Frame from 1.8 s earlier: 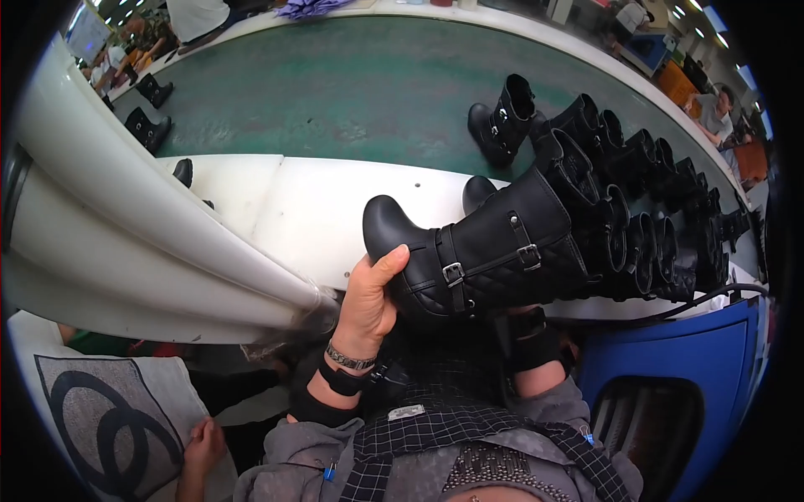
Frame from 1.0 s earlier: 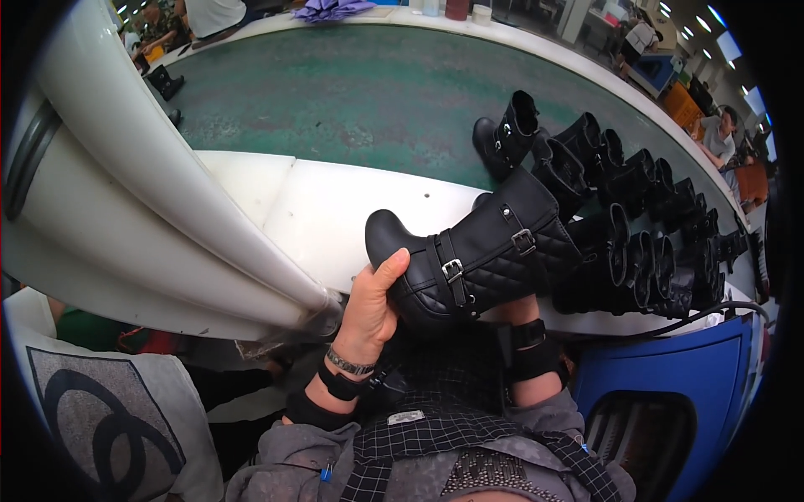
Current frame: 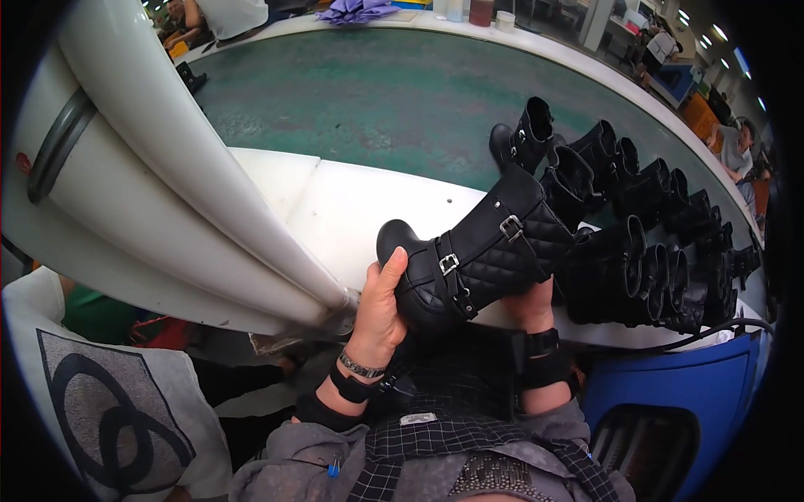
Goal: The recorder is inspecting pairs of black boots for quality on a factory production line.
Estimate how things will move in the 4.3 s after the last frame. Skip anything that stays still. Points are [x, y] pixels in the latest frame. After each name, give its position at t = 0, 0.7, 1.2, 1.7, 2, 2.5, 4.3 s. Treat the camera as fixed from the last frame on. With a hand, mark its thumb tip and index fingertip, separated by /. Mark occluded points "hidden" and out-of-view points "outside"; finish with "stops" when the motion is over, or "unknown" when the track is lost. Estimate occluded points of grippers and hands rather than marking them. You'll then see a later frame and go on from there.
black buckled boot: [475, 257] [480, 256] [484, 248] [469, 245] [429, 212] [415, 200] [415, 206]
black buckled boot: [568, 182] [559, 186] [554, 188] [547, 209] [534, 211] [510, 192] [500, 204]
left hand: [398, 247]/[417, 247] [415, 253]/[442, 255] [420, 254]/[441, 254] [410, 254]/[439, 255] [390, 247]/[426, 239] [386, 245]/[399, 235] [385, 247]/[394, 235]
right hand: [549, 243]/[502, 230] [549, 245]/[521, 237] [548, 244]/[517, 232] [556, 248]/[527, 241] [554, 250]/[515, 237] [532, 242]/[512, 224] [517, 251]/[496, 235]

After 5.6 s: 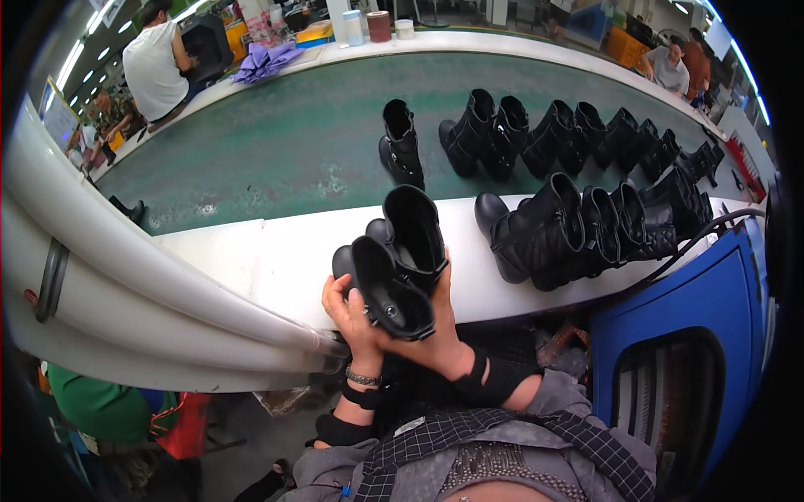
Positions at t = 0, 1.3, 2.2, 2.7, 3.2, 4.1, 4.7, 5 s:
black buckled boot: [383, 289] [299, 159] stops
black buckled boot: [412, 236] [336, 132] stops
black buckled boot: [401, 144] [392, 146] [330, 258] [324, 263] [321, 267] [324, 266] [381, 259] [386, 256]
black buckled boot: [467, 132] [467, 132] [467, 132] [449, 127] [452, 212] [429, 238] [455, 226] [463, 236]
left hand: [352, 294]/[343, 277] [370, 288]/[365, 283] [372, 281]/[357, 268] [352, 278]/[341, 267] [336, 280]/[331, 264] [345, 285]/[334, 267] [409, 289]/[383, 266] [362, 279]/[363, 257]
right hand: [376, 330]/[442, 251] [391, 186]/[419, 172] [420, 172]/[452, 153] [447, 137]/[464, 137] [466, 221]/[457, 212] [466, 265]/[445, 258] [461, 288]/[466, 259] [483, 248]/[475, 245]

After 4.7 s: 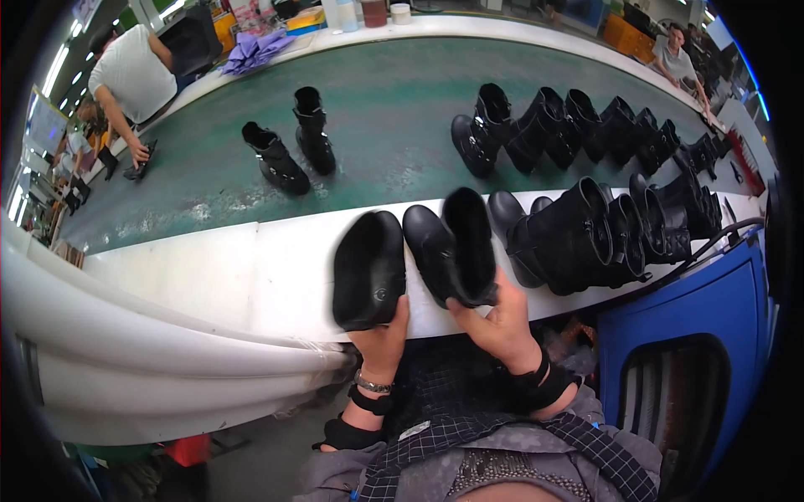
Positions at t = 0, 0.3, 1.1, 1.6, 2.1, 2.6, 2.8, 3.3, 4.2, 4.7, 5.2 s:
black buckled boot: [369, 270] [377, 266] [417, 313] [396, 277] [345, 229] [363, 228] stops
black buckled boot: [455, 248] [452, 255] [468, 304] [449, 272] [429, 205] [446, 199] stops
left hand: [401, 299]/[372, 275] [349, 291]/[350, 265] [384, 290]/[380, 251] [379, 268]/[394, 257] [345, 278]/[349, 259] [355, 273]/[352, 259] [357, 273]/[353, 258] [361, 273]/[356, 259] [362, 274]/[357, 262] [358, 271]/[355, 258] [352, 274]/[357, 257]
right hand: [459, 301]/[465, 269] [483, 253]/[473, 248] [464, 280]/[456, 232] [453, 228]/[435, 247] [465, 237]/[447, 231] [471, 233]/[451, 230] [472, 233]/[452, 229] [472, 236]/[451, 229] [473, 245]/[455, 228] [474, 240]/[455, 229] [478, 237]/[453, 229]

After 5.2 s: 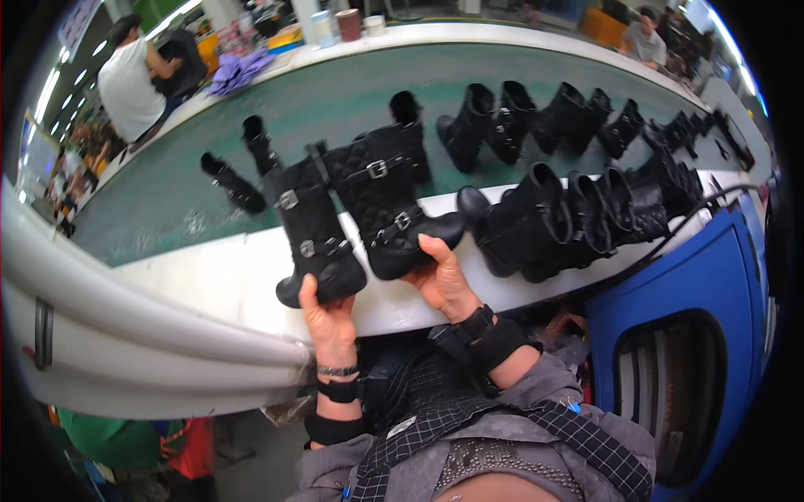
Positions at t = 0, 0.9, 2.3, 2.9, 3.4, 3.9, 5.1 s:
black buckled boot: [314, 232] [259, 254] [279, 283] [279, 283] [279, 283] [280, 278] [277, 266]
black buckled boot: [387, 203] [472, 234] [495, 266] [515, 271] [476, 272] [504, 259] [508, 259]
black buckled boot: [410, 128] [410, 128] [370, 194] [378, 263] [412, 268] [404, 271] [404, 271]
left hand: [307, 279]/[315, 264] [264, 294]/[288, 272] [338, 212]/[370, 191] [361, 279]/[384, 258] [410, 311]/[404, 284] [364, 311]/[319, 291] [367, 294]/[328, 278]
right hand: [423, 236]/[401, 231] [490, 251]/[442, 254] [499, 252]/[456, 251] [491, 261]/[456, 258] [492, 258]/[458, 246] [498, 255]/[461, 250] [497, 253]/[460, 249]

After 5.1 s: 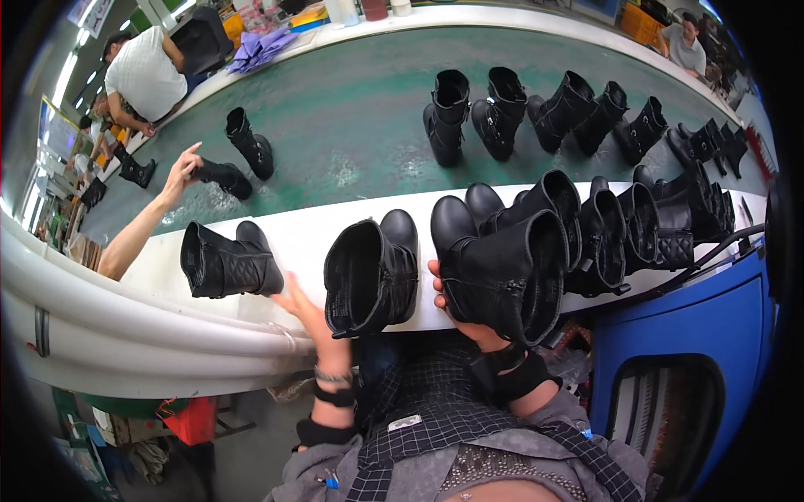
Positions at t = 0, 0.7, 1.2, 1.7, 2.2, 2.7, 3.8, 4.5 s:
black buckled boot: [498, 270] [503, 277] [498, 284] [513, 288] [544, 287] [551, 284] [401, 258] [374, 269]
black buckled boot: [371, 274] [348, 274] [347, 278] [400, 292] [479, 325] [482, 327] [319, 311] [306, 332]
left hand: [342, 290]/[302, 270] [352, 300]/[359, 273] [369, 323]/[366, 280] [395, 328]/[397, 293] [436, 322]/[394, 279] [419, 312]/[420, 274] [395, 294]/[393, 272] [389, 300]/[390, 282]
right hand: [485, 262]/[445, 253] [460, 263]/[436, 250] [442, 264]/[417, 250] [450, 278]/[428, 263] [503, 319]/[492, 294] [498, 262]/[493, 236] [456, 271]/[436, 252] [447, 282]/[441, 246]

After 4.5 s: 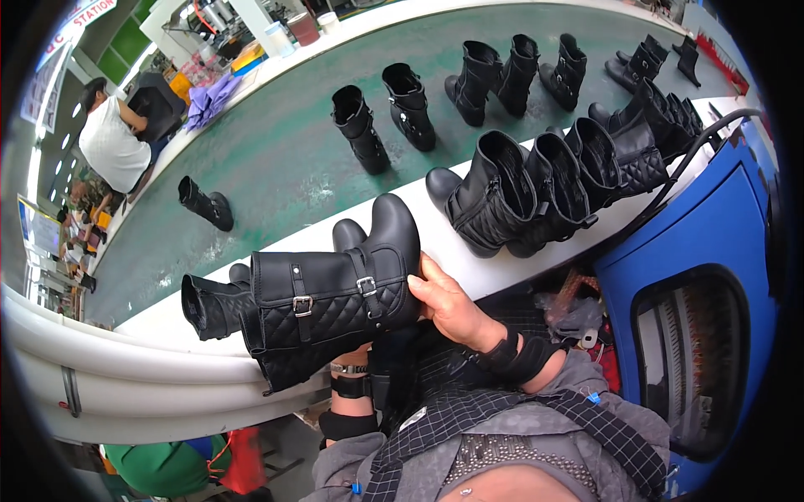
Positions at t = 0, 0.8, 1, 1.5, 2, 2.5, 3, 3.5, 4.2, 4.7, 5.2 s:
black buckled boot: [339, 282] [365, 181] [365, 164] [360, 169] [366, 170] [365, 172] [363, 253] [306, 228] [289, 172] [290, 164] [290, 164]
black buckled boot: [301, 358] [308, 232] [305, 214] [302, 217] [307, 220] [305, 219] [320, 285] [251, 228] [250, 183] [254, 201] [254, 201]
black buckled boot: [361, 129] [361, 129] [361, 129] [361, 129] [361, 129] [361, 129] [361, 129] [361, 129] [361, 129] [339, 142] [416, 211]
left hand: [373, 308]/[368, 290] [307, 274]/[313, 248] [300, 263]/[304, 245] [302, 261]/[309, 247] [307, 261]/[314, 246] [307, 268]/[314, 246] [322, 326]/[303, 289] [284, 232]/[273, 226] [301, 183]/[290, 180] [325, 146]/[313, 144] [453, 260]/[435, 233]
right hand: [410, 277]/[399, 243] [413, 235]/[393, 214] [396, 215]/[383, 205] [385, 216]/[378, 203] [389, 220]/[380, 204] [392, 232]/[377, 207] [383, 264]/[378, 232] [376, 293]/[364, 265] [391, 292]/[382, 288] [395, 285]/[386, 276] [410, 260]/[427, 222]

